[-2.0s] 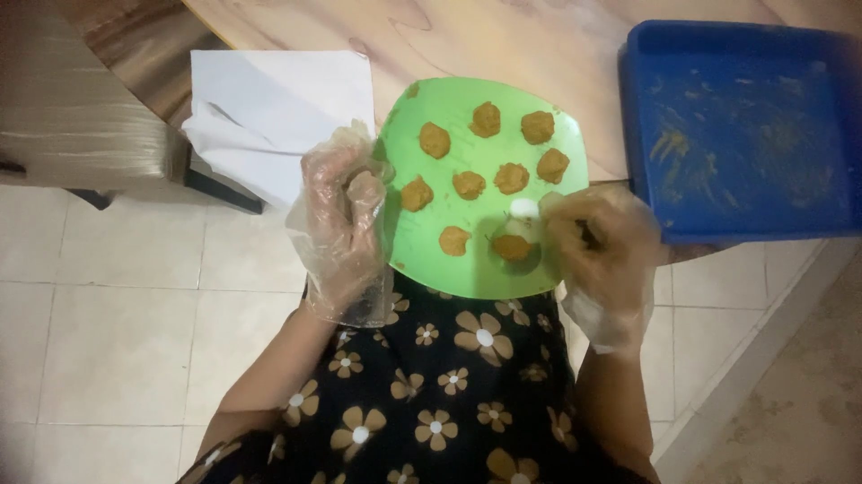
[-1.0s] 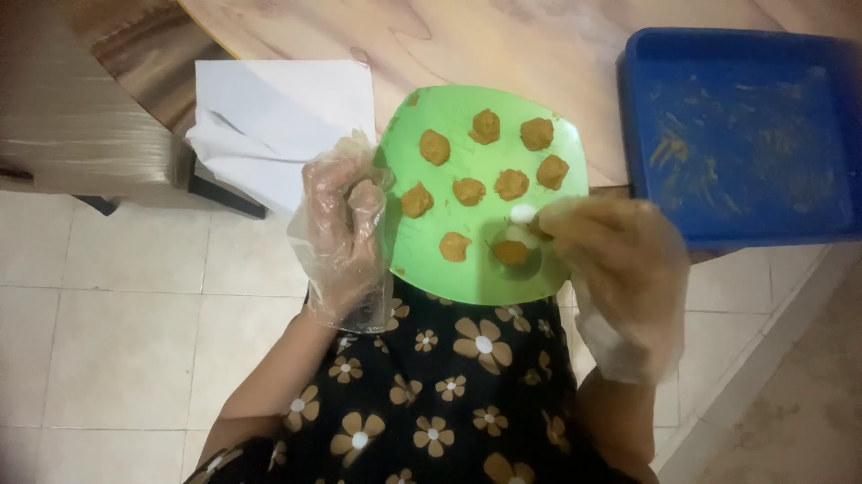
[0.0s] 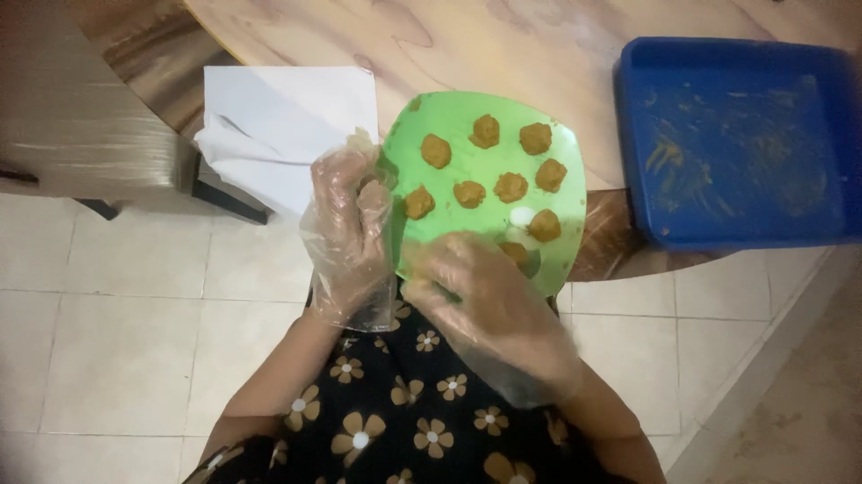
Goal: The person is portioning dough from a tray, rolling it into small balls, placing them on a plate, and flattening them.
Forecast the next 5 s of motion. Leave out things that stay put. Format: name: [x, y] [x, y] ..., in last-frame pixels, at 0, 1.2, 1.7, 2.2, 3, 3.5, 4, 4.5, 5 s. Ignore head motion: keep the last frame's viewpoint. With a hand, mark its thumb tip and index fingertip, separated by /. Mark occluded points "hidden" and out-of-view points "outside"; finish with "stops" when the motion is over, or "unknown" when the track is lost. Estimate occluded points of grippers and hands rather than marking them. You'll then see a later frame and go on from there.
left hand: [374, 181]/[378, 165] [371, 183]/[377, 169] [374, 185]/[381, 171] [371, 183]/[378, 159] [377, 185]/[379, 161] [377, 186]/[383, 165] [380, 186]/[382, 167] [381, 182]/[386, 165] [411, 162]/[407, 146]
right hand: [410, 282]/[427, 270] [513, 238]/[500, 251] [495, 241]/[490, 242] [491, 275]/[505, 290] [483, 250]/[473, 244] [513, 232]/[520, 238] [518, 228]/[526, 247] [522, 242]/[519, 229] [495, 269]/[494, 237]

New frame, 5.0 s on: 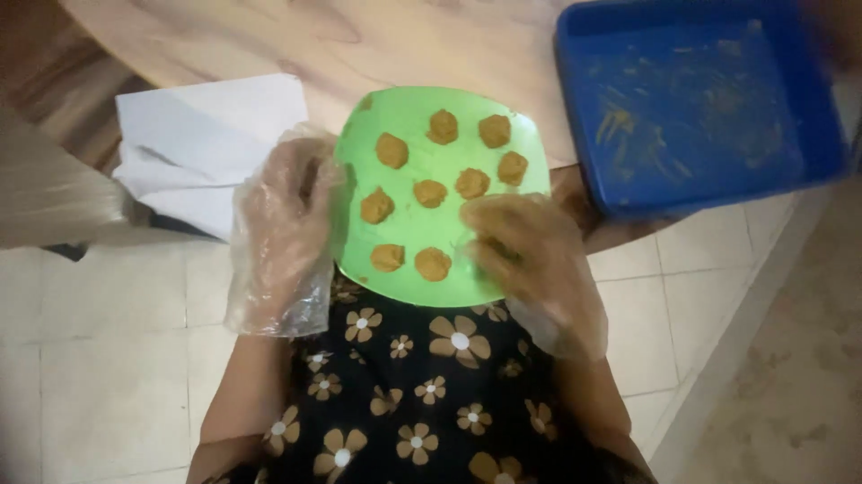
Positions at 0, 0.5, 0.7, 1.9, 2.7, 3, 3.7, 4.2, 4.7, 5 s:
left hand: [345, 164]/[341, 147] [350, 160]/[341, 143] [340, 162]/[337, 146] [348, 175]/[350, 164] [346, 187]/[366, 163] [347, 185]/[362, 158] [345, 187]/[361, 164] [346, 182]/[363, 168] [343, 189]/[362, 161] [343, 196]/[359, 161]
right hand: [457, 262]/[452, 229] [492, 238]/[481, 218] [513, 221]/[496, 208] [523, 208]/[550, 261] [524, 218]/[520, 249] [517, 229]/[522, 269] [515, 226]/[537, 262] [504, 227]/[531, 265] [501, 225]/[518, 249] [504, 237]/[541, 273]

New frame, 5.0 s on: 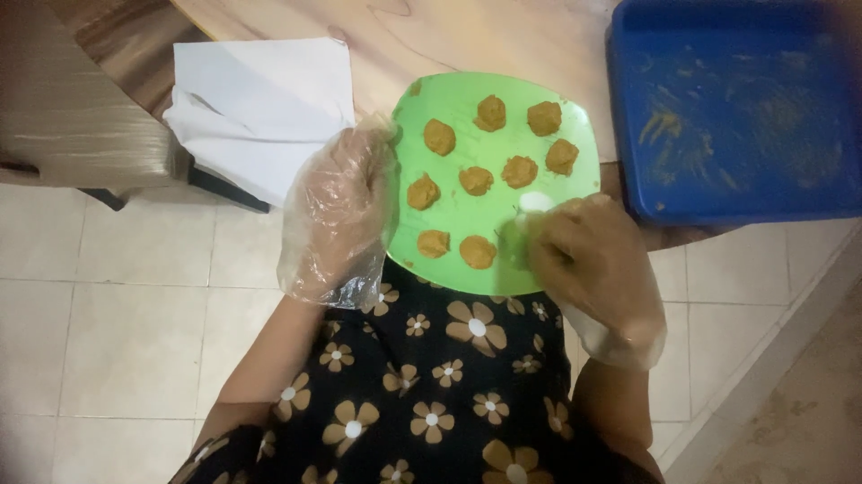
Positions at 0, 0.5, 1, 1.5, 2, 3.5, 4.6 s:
white sheet of paper: [261, 116] [261, 116] [261, 116] [261, 116] [261, 116] [261, 116] [271, 140]
left hand: [374, 166]/[393, 135] [376, 155]/[391, 144] [378, 154]/[387, 140] [384, 149]/[390, 140] [384, 148]/[387, 145] [432, 176]/[404, 142] [283, 163]/[298, 156]
right hand: [524, 227]/[557, 266] [533, 255]/[518, 232] [526, 243]/[525, 249] [523, 232]/[518, 220] [551, 270]/[532, 231] [748, 281]/[683, 218] [818, 229]/[838, 182]

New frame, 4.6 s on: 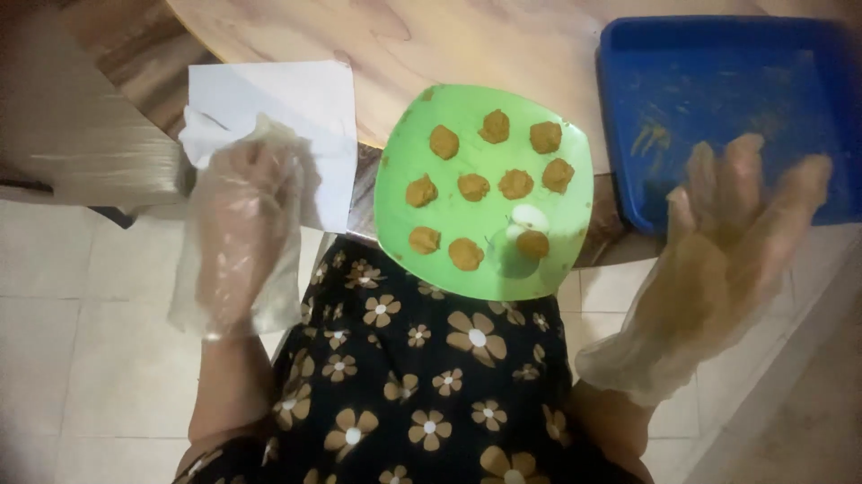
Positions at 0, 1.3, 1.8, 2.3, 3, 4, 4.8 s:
white sheet of paper: [271, 137] [277, 141] [279, 149] [308, 156] [298, 134] stops
left hand: [281, 156]/[296, 151] [301, 211]/[288, 230] [205, 335]/[355, 238] [315, 72]/[304, 71] [329, 26]/outside [400, 153]/[390, 125] [381, 165]/[392, 126]
right hand: [789, 195]/[812, 159] [619, 226]/[740, 142] [594, 227]/[713, 144] [581, 225]/[686, 142] [596, 220]/[659, 166] [514, 242]/[519, 250] [519, 246]/[515, 247]

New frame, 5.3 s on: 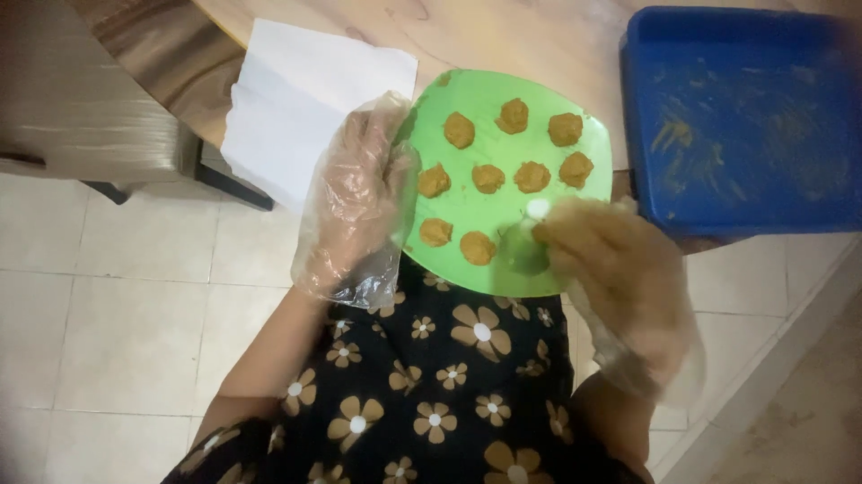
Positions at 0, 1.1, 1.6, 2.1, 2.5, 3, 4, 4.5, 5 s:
left hand: [396, 158]/[410, 121] [409, 120]/[412, 153] [464, 291]/[485, 317] [557, 367]/[555, 369] [460, 220]/[473, 223] [405, 129]/[401, 153] [397, 145]/[406, 134] stops
right hand: [549, 240]/[547, 242] [648, 173]/[646, 214] [719, 138]/[821, 107] [714, 145]/[790, 100] [548, 220]/[551, 253] [523, 242]/[536, 219] [525, 220]/[534, 245] [526, 214]/[524, 239] [529, 233]/[529, 231]

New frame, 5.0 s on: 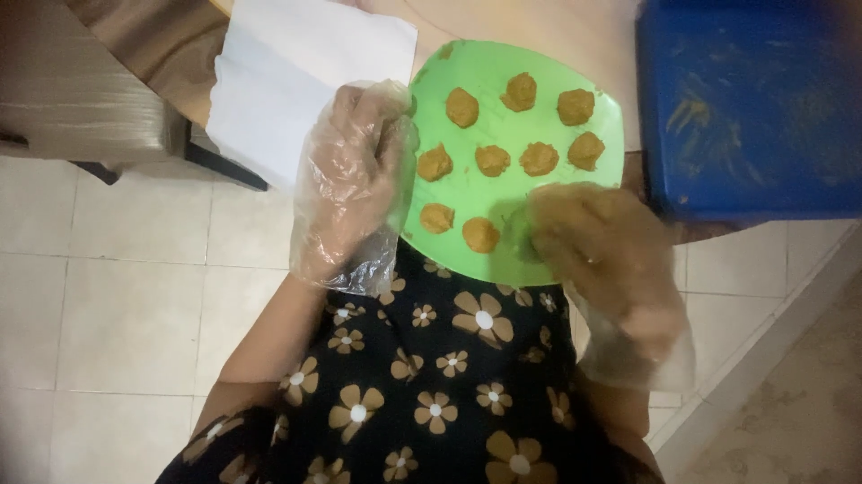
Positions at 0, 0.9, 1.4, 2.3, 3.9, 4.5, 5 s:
right hand: [537, 222]/[536, 219] [532, 229]/[526, 221] [538, 191]/[547, 222] [586, 205]/[560, 195] [538, 242]/[530, 210] [558, 217]/[533, 206] [546, 210]/[554, 260]

